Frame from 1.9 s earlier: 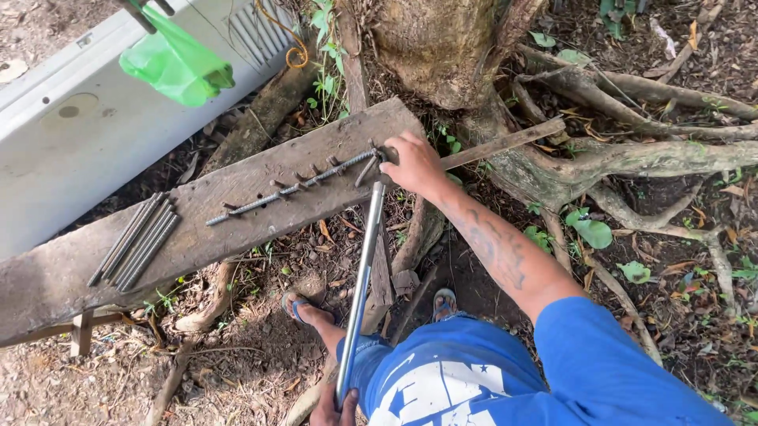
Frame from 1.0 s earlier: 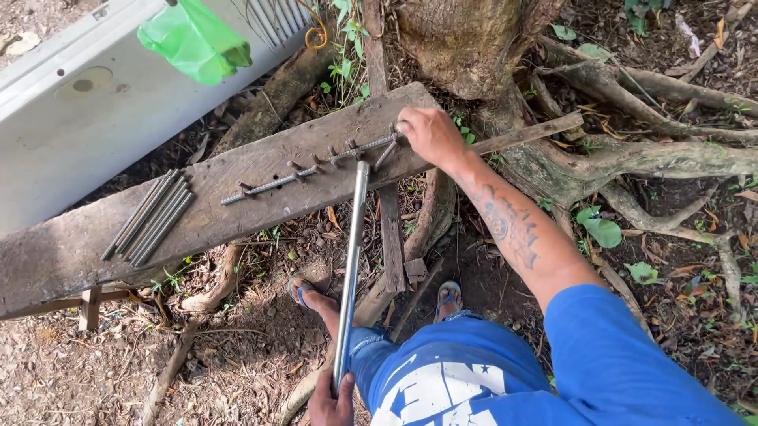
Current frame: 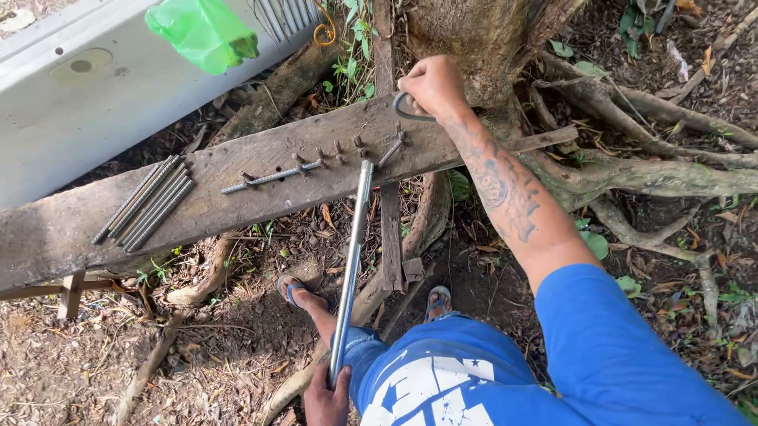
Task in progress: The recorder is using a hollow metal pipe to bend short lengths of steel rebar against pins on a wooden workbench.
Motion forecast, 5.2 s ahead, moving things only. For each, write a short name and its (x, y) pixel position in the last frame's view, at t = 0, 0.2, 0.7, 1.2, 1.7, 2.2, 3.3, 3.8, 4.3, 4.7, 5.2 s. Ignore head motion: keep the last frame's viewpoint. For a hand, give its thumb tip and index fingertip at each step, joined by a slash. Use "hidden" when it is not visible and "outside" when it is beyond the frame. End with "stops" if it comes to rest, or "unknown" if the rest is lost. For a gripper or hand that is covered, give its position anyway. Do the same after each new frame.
hollow metal pipe: (351, 272) (353, 273) (351, 277) (358, 287) (349, 275) (372, 275) (587, 168) (560, 214) (573, 176) (545, 170) (530, 155)
hooked rebar piece: (406, 112) (398, 116) (402, 140) (391, 142) (396, 148) (450, 150) (386, 160) (383, 162) (389, 166) (383, 165) (383, 163)
left hand: (347, 368)/(335, 369) (349, 368)/(339, 369) (349, 370)/(338, 372) (346, 387)/(338, 381) (345, 377)/(338, 380) (355, 377)/(343, 375) (366, 210)/(347, 197) (353, 178)/(344, 177) (359, 184)/(346, 180) stops
right hand: (402, 83)/(403, 85) (394, 108)/(396, 110) (366, 156)/(367, 157) (430, 129)/(420, 121) (434, 142)/(432, 138) (498, 155)/(494, 152) (579, 170)/(549, 180) (522, 211)/(535, 206) (523, 185)/(533, 167) (501, 182)/(509, 163) (494, 171)/(502, 148)

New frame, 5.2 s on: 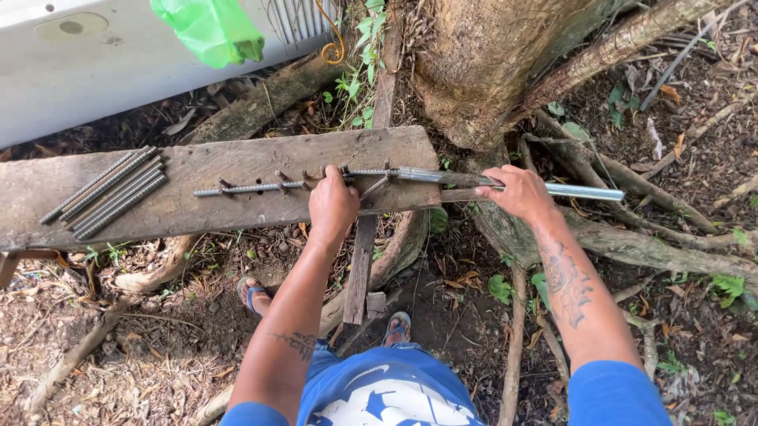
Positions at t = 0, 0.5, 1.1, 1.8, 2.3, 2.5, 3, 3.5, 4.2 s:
hollow metal pipe: (510, 185) (510, 177) (513, 183) (516, 176) (512, 183) (513, 185) (503, 180) (504, 182) (485, 203)
hooked rebar piece: (373, 173) (369, 169) (371, 168) (374, 168) (373, 166) (373, 167) (370, 165) (381, 138) (381, 130)
left hand: (348, 187)/(335, 181) (349, 185)/(336, 177) (349, 183)/(337, 177) (353, 182)/(340, 175) (353, 181)/(340, 174) (353, 181)/(341, 174) (353, 178)/(339, 169) (361, 153)/(349, 144) (363, 144)/(353, 138)
right hand: (476, 195)/(486, 175) (474, 188)/(481, 166) (479, 193)/(486, 171) (479, 188)/(484, 166) (490, 193)/(496, 175) (553, 198)/(564, 196) (581, 191)/(589, 195) (582, 217)/(591, 222) (548, 257)/(560, 265)

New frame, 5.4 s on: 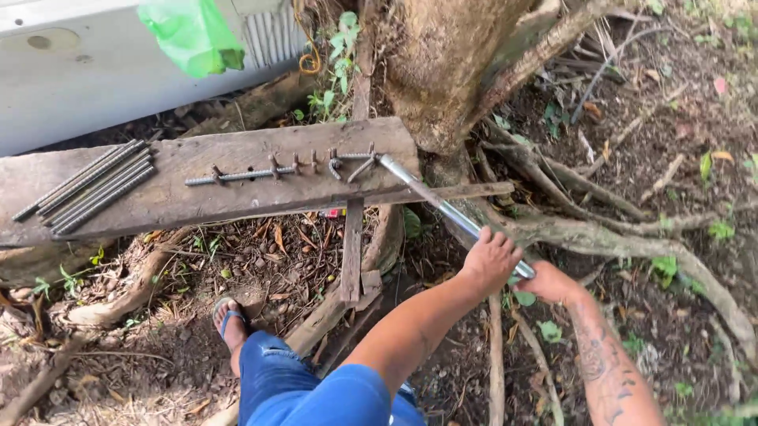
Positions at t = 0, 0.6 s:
hollow metal pipe: (456, 215) (448, 250)
hooked rebar piece: (354, 156) (377, 153)
left hand: (503, 272)/(508, 254) (470, 313)/(477, 305)
right hand: (515, 289)/(523, 287) (465, 352)/(472, 352)

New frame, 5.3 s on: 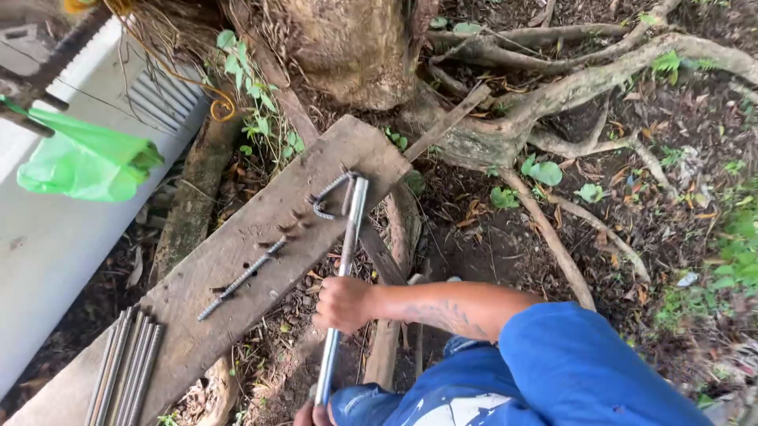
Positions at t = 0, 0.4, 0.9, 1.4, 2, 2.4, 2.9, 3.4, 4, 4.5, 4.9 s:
hollow metal pipe: (341, 293) (331, 288) (342, 309) (319, 319) (337, 291) (318, 285) (334, 333) (311, 314) (320, 316) (325, 318) (328, 316)
hooked rebar piece: (332, 187) (336, 182) (332, 178) (332, 178) (332, 178) (332, 178) (316, 170) (311, 181) (299, 187) (296, 192) (289, 193)
left hand: (320, 401)/(314, 394) (330, 392)/(313, 392) outside/(335, 401) outside (353, 416)/(334, 391) (361, 379)/(358, 392) (367, 423)/(353, 422) (358, 406)/(352, 423) (365, 403)/(360, 418) (372, 409)/(360, 412) (375, 410)/(367, 408)
right hand: (326, 322)/(340, 317) (327, 312)/(331, 316) (334, 288)/(333, 277) (333, 245)/(331, 250) (332, 272)/(334, 262) (321, 281)/(318, 270) (321, 167)/(324, 149) (321, 171)/(326, 149) (301, 173)/(296, 162) (308, 172)/(301, 178) (306, 181)/(298, 185)

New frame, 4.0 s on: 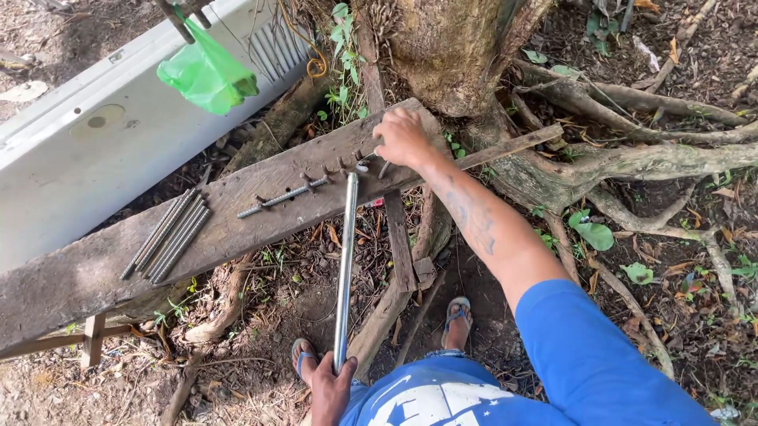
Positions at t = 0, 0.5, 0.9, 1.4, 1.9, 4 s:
hollow metal pipe: (346, 273) (350, 275) (353, 275) (349, 276) (345, 279) outside
hooked rebar piece: (372, 155) (369, 159) (364, 157) (376, 152) (421, 133) (207, 284)
left hand: (353, 359)/(345, 371) (357, 365)/(347, 364) (359, 367)/(354, 363) (351, 365)/(343, 369) (351, 365)/(341, 373) outside
right hand: (378, 148)/(377, 138) (384, 150)/(376, 153) (379, 157)/(372, 158) (388, 152)/(387, 149) (422, 138)/(424, 127) (210, 276)/(211, 270)

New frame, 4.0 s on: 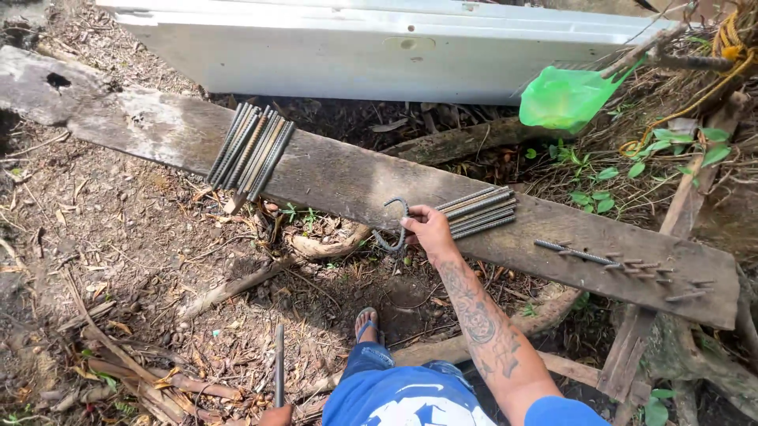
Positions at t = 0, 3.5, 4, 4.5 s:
hollow metal pipe: (280, 369) (356, 321) (266, 373) (310, 373)
hooked rebar piece: (402, 227) (248, 182) stops
left hand: (293, 408)/(290, 408) (349, 370)/(343, 372) (317, 410)/(314, 418) outside

